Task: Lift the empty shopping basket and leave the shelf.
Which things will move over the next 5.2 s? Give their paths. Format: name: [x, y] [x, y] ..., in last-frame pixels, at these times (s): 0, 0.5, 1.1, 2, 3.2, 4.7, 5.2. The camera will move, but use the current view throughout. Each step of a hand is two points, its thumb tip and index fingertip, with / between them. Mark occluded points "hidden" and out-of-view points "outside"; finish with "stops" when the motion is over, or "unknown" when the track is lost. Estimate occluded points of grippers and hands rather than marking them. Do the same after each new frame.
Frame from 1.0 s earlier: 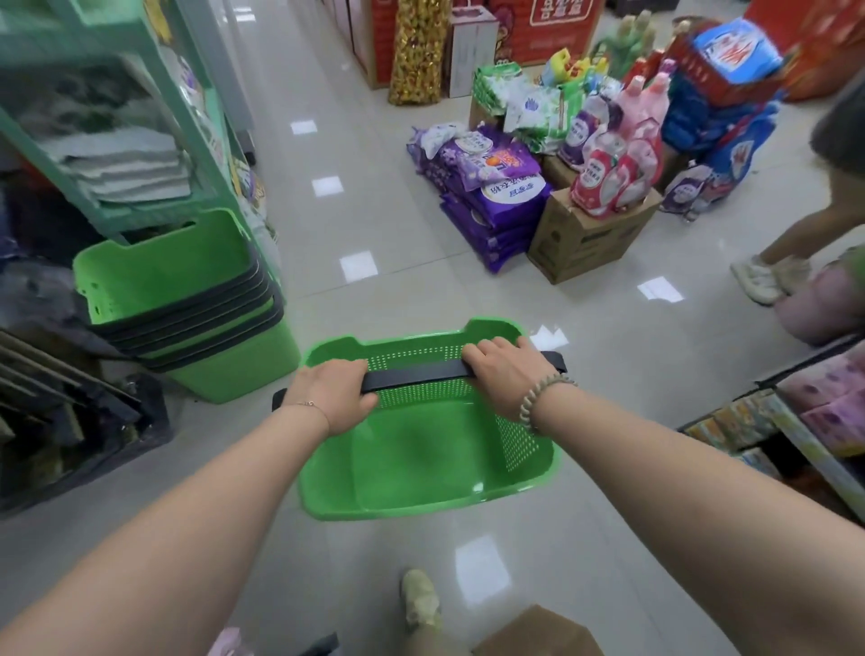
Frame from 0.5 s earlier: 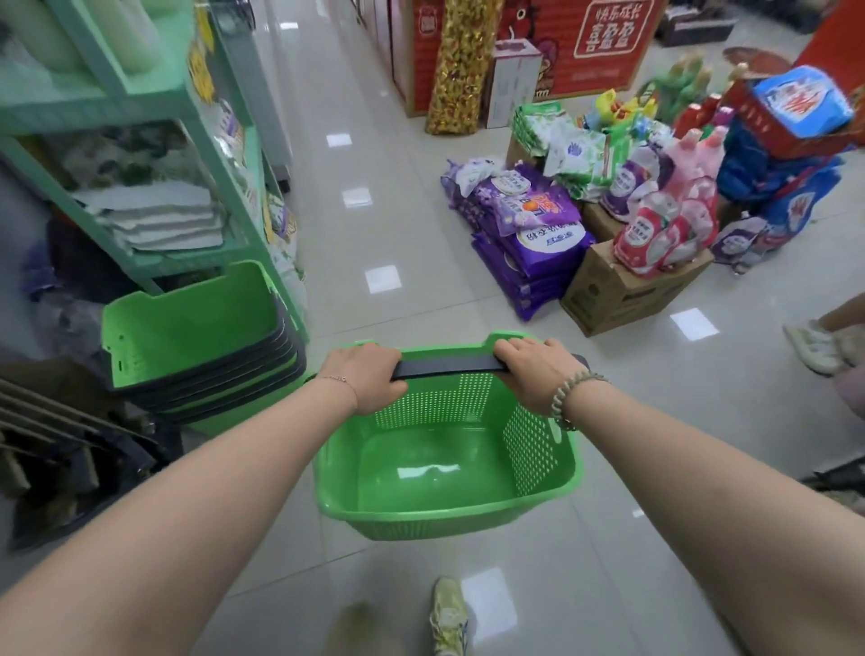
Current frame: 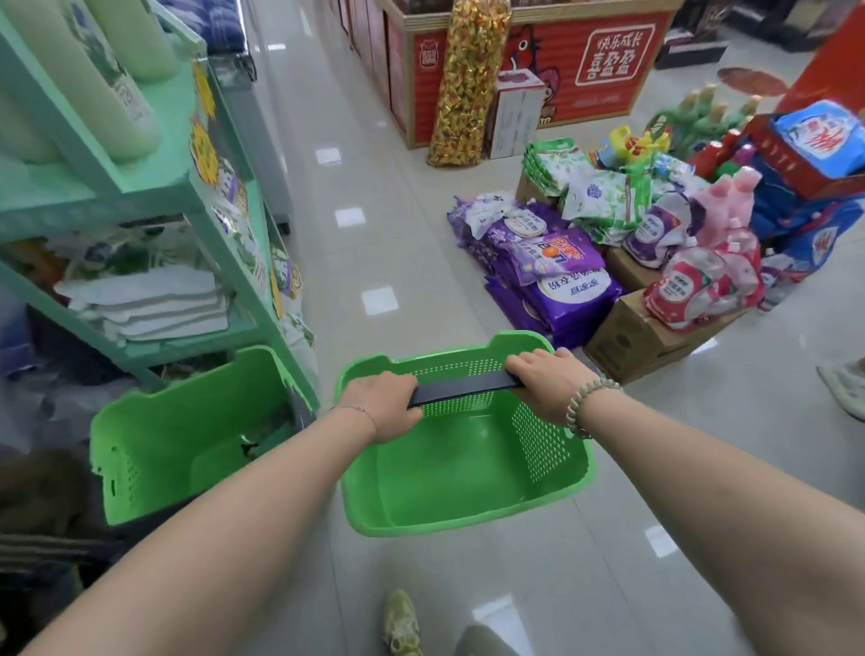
green shopping basket with black handle: [462, 436] [439, 293] [434, 174] [395, 66] [363, 4] [323, 5] [319, 27]
left hand: [421, 402]/[409, 402] [405, 262]/[395, 264] [406, 157]/[399, 159] [369, 44]/[363, 44] outside [308, 4]/[306, 6] [307, 28]/[305, 30]
right hand: [505, 379]/[508, 376] [469, 253]/[474, 251] [455, 148]/[460, 149] [408, 38]/[410, 39] outside outside [331, 24]/[331, 23]

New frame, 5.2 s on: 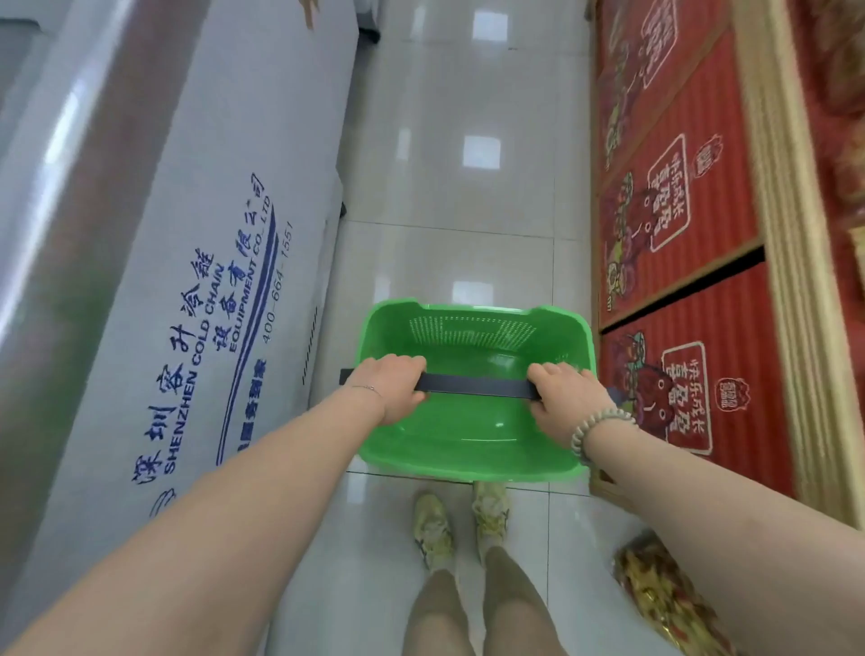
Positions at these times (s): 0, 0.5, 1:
left hand: [427, 386]/[418, 380] [440, 378]/[433, 376] [449, 388]/[444, 385]

